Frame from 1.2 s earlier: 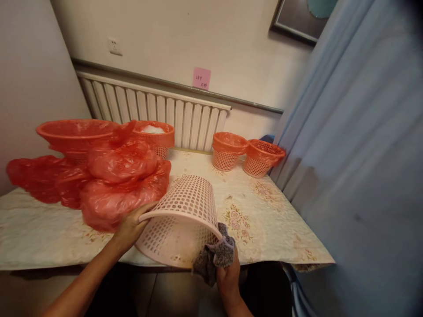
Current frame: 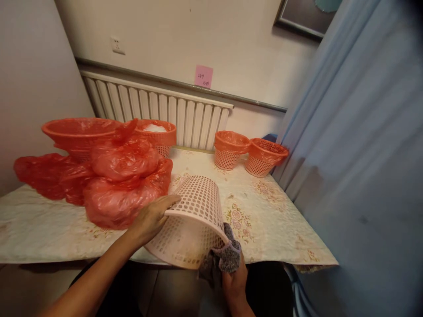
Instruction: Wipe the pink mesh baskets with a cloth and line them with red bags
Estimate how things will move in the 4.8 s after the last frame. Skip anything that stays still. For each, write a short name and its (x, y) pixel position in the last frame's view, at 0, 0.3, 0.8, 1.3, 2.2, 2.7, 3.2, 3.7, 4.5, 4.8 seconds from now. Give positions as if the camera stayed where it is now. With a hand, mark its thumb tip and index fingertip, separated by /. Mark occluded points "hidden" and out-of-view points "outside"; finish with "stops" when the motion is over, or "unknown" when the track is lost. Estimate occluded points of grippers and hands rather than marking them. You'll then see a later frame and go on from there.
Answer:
pink mesh basket: (190, 220) (194, 224) (190, 217) (208, 199) (214, 206) (211, 205) (210, 206) (213, 203) (210, 204) (214, 206)
gray speckled cloth: (221, 258) (220, 265) (221, 272) (232, 214) (210, 194) (238, 200) (227, 203) (207, 190) (239, 204) (208, 198)
left hand: (167, 208)/(179, 197) (171, 224)/(164, 206) (214, 232)/(213, 237) (204, 220)/(208, 215) (199, 223)/(200, 222) (199, 228)/(199, 229) (199, 223)/(200, 219) (199, 222)/(200, 218) (199, 224)/(200, 222) (198, 231)/(200, 222)
right hand: (226, 259)/(229, 244) (223, 266)/(226, 250) (226, 277)/(222, 257) (235, 220)/(234, 205) (206, 184)/(201, 182) (240, 191)/(236, 188) (226, 208)/(224, 198) (208, 191)/(203, 188) (240, 210)/(236, 202) (205, 216)/(198, 204)

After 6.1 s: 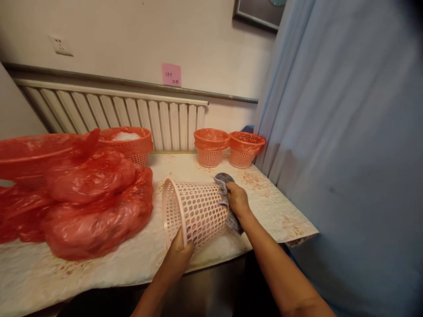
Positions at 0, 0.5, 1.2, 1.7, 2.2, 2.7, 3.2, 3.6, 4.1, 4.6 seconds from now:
gray speckled cloth: (227, 199) (208, 210) (202, 205) (219, 206) (228, 218) (199, 208) (219, 209) (230, 219) (193, 216) (194, 212)
left hand: (193, 240)/(196, 218) (196, 237)/(199, 218) (195, 253)/(201, 237) (198, 241)/(195, 214) (191, 243)/(193, 216) (192, 245)/(195, 223) (191, 252)/(197, 229) (190, 257)/(199, 232) (191, 253)/(197, 234) (191, 267)/(202, 247)
right hand: (229, 192)/(223, 193) (206, 233)/(195, 223) (190, 200)/(183, 199) (215, 198)/(205, 194) (227, 217)/(225, 204) (184, 209)/(172, 196) (214, 193)/(205, 189) (234, 204)/(234, 193) (187, 241)/(175, 222) (186, 209)/(176, 198)

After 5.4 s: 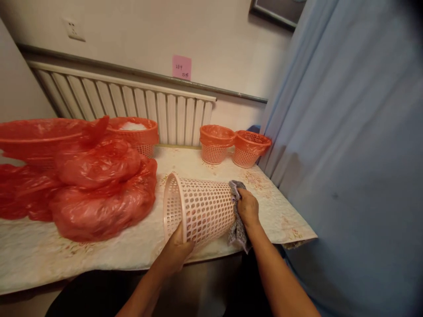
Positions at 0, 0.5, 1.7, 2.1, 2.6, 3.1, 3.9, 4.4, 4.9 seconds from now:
gray speckled cloth: (237, 216) (201, 211) (235, 217) (212, 213) (221, 213) (235, 219) (203, 210) stops
left hand: (199, 240)/(200, 214) (199, 234)/(199, 213) (200, 243)/(201, 212) (200, 241)/(200, 215) (198, 243)/(199, 220) (197, 251)/(202, 228) (197, 253)/(202, 232) (196, 248)/(201, 229) (201, 236)/(201, 215)
right hand: (240, 198)/(233, 191) (195, 236)/(185, 212) (235, 194)/(230, 186) (207, 224)/(199, 207) (222, 201)/(213, 189) (237, 204)/(233, 194) (195, 218)/(183, 206) (191, 214)/(182, 203) (199, 219)/(189, 204)

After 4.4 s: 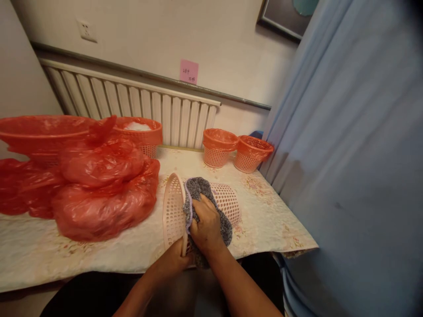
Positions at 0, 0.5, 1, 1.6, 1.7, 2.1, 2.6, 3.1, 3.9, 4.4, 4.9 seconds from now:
pink mesh basket: (198, 213) (201, 211) (198, 214) (196, 214) (196, 214) (194, 213) (187, 207) (183, 203) stops
gray speckled cloth: (205, 210) (207, 210) (232, 218) (232, 220) (231, 220) (231, 219) (228, 216) (223, 213) (189, 209) (220, 213) (203, 220)
left hand: (199, 252)/(204, 232) (205, 241)/(204, 219) (205, 251)/(212, 223) (204, 252)/(207, 223) (204, 252)/(207, 223) (200, 250)/(205, 224) (193, 240)/(203, 217) (183, 239)/(195, 216) (182, 243)/(192, 225) (177, 248)/(194, 227) (176, 250)/(193, 230)
right hand: (195, 217)/(186, 205) (202, 222)/(193, 207) (234, 204)/(229, 196) (235, 208)/(231, 198) (235, 208)/(231, 198) (234, 208)/(231, 198) (231, 206)/(227, 199) (227, 205)/(224, 199) (183, 225)/(178, 207) (220, 196)/(217, 189) (202, 232)/(202, 215)

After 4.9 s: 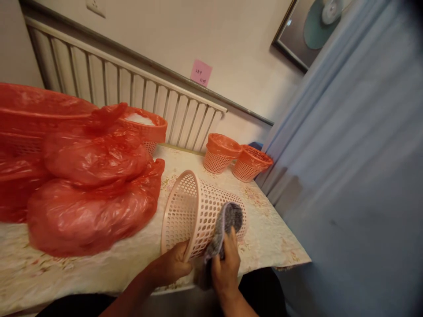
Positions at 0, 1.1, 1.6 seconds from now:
gray speckled cloth: (221, 233) (214, 220) (241, 237)
left hand: (195, 270)/(212, 246) (202, 266)/(210, 243) (196, 272)/(209, 242)
right hand: (219, 247)/(221, 228) (212, 228)/(203, 210) (250, 216)/(248, 208)

